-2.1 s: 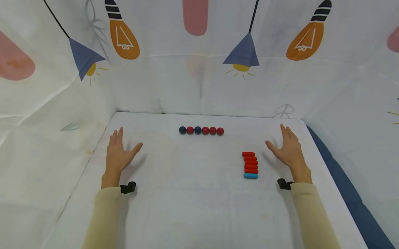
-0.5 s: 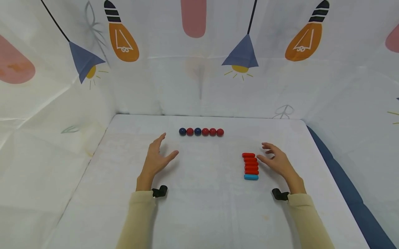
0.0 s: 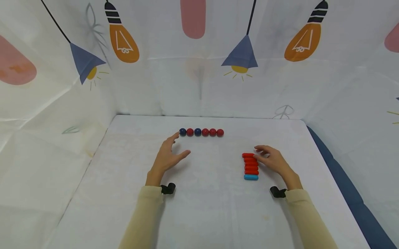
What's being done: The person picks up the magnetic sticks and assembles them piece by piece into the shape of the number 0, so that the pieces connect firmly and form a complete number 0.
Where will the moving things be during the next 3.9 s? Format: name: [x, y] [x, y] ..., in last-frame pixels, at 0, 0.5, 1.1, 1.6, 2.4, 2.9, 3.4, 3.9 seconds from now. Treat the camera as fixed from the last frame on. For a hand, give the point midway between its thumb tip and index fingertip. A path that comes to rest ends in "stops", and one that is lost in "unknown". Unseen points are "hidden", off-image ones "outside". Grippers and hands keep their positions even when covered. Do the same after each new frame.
red magnetic stick: [248, 156] [248, 155] [248, 154] [249, 154] [233, 147] [215, 146] [206, 148] [204, 151]
left hand: [185, 143] [213, 144] [237, 152] [244, 153] [231, 147] [214, 147] [204, 148] [202, 152]
right hand: [257, 154] [256, 156] [255, 156] [255, 155] [238, 149] [220, 147] [209, 149] [208, 153]

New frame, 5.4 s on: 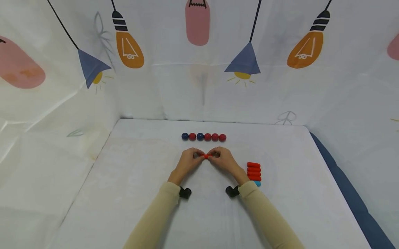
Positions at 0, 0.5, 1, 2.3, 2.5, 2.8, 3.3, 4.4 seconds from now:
red magnetic ball: [223, 138] [223, 138] [223, 138] [223, 138] [223, 138] [223, 138] [225, 140] [222, 153]
right hand: [209, 157] [209, 158] [209, 158] [216, 143] [222, 136] [224, 136] [226, 140] [224, 155]

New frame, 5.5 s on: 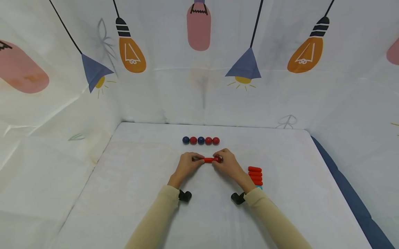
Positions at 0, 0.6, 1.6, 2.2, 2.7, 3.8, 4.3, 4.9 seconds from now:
red magnetic ball: [218, 158] [219, 159] [223, 159] [227, 160] [226, 161] [226, 160] stops
red magnetic ball: [216, 141] [216, 141] [216, 141] [216, 141] [217, 141] [217, 139] [201, 148] [197, 159]
left hand: [204, 161] [204, 161] [207, 144] [216, 139] [219, 140] [218, 139] [203, 150] [198, 161]

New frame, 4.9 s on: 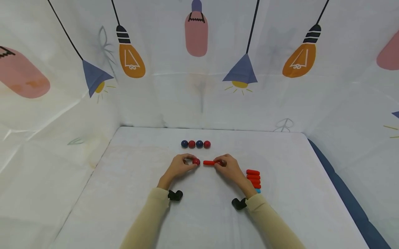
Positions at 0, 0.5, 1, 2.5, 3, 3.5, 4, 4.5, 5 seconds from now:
red magnetic stick: [253, 172] [253, 172] [253, 172] [253, 172] [253, 172] [251, 172] [252, 169] [251, 168] [241, 163]
right hand: [215, 164] [211, 164] [212, 162] [241, 155] [256, 168] [258, 174] [258, 171] [257, 170] [247, 166]

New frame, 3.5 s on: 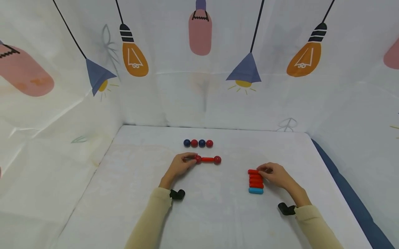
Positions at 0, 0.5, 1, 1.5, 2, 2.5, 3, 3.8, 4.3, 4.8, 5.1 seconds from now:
red magnetic stick: [254, 172] [254, 169] [254, 167] [244, 163] [229, 161] [216, 163] [211, 165] [206, 166] stops
right hand: [261, 173] [261, 171] [260, 170] [250, 166] [234, 164] [220, 166] [214, 168] [209, 169] stops

